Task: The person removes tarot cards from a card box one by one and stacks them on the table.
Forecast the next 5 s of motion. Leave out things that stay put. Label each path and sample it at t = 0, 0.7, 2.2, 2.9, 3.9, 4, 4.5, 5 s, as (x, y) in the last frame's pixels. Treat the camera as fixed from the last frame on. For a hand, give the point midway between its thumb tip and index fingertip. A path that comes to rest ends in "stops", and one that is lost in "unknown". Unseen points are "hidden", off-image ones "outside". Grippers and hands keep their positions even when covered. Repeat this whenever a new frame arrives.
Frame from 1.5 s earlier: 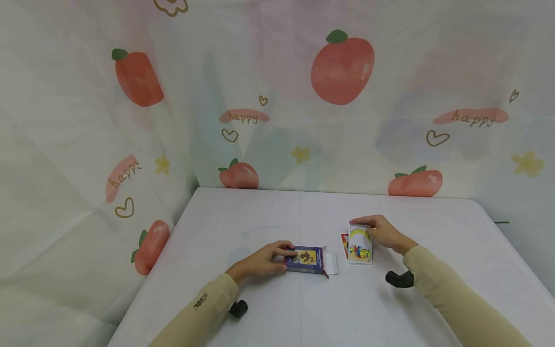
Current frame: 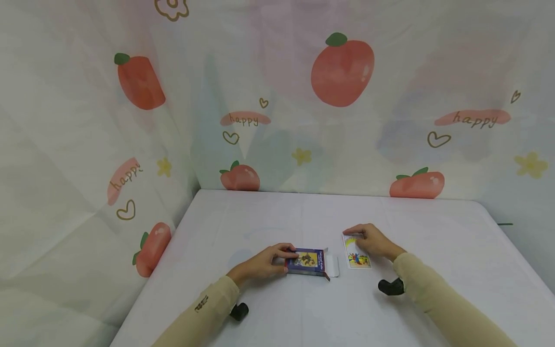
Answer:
right hand: (359, 237) (358, 237) (361, 232) (362, 226) (341, 259) (340, 261) (336, 262) (333, 261)

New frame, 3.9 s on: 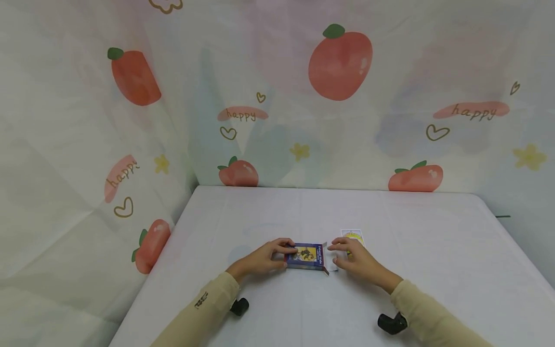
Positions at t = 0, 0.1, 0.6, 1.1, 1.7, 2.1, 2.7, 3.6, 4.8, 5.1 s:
right hand: (340, 254) (338, 256) (335, 257) (332, 256) (333, 256) (334, 260) (335, 260) (341, 258) (346, 253) (354, 248)

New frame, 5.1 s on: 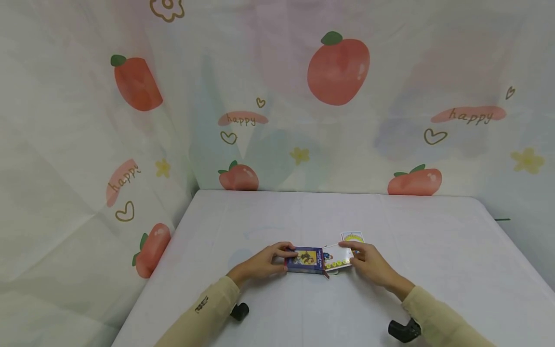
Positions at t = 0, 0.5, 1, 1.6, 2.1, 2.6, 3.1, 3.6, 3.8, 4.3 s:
tarot card with a blue figure and yellow coins: (337, 256) (342, 252) (349, 249) (353, 245) (357, 245) stops
right hand: (354, 251) (362, 244) (367, 238) (371, 231) (374, 231) (375, 227) (372, 227) (367, 230) stops

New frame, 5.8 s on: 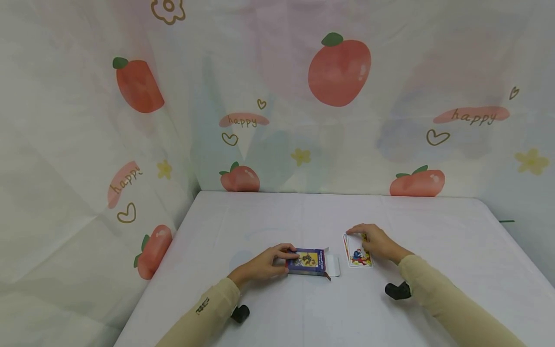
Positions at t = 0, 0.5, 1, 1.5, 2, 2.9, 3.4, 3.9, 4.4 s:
right hand: (363, 237) (363, 237) (363, 236) (364, 234) (363, 233) (354, 236) (349, 245) (344, 252) (339, 256)

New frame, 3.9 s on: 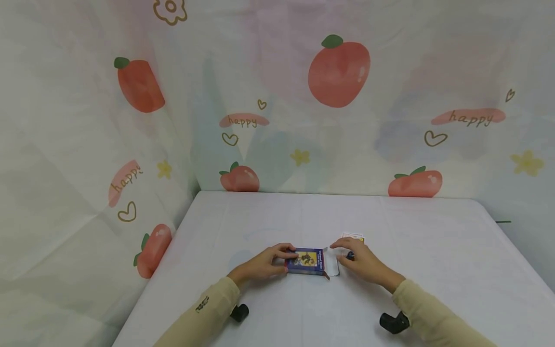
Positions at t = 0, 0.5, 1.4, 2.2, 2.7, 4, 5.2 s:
right hand: (343, 252) (338, 256) (333, 262) (333, 260) (332, 260) (335, 262) (340, 261)

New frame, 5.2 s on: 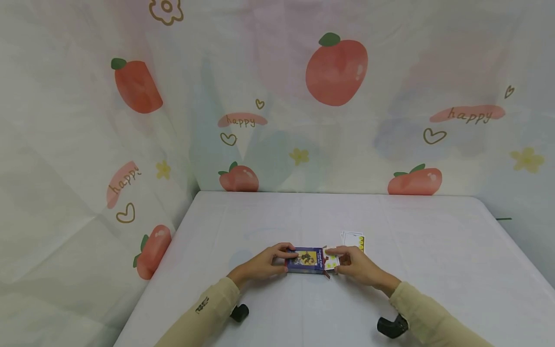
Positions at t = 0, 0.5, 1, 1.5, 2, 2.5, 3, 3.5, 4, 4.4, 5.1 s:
tarot card with a red-robed figure: (331, 260) (334, 259) (335, 258) (337, 258) (339, 257) (341, 257) (344, 256) (347, 254) (350, 253) (352, 252) (356, 253)
right hand: (339, 260) (343, 258) (344, 257) (348, 255) (353, 254) (356, 254) (361, 253) (365, 250) (368, 249) (370, 249) (371, 245)

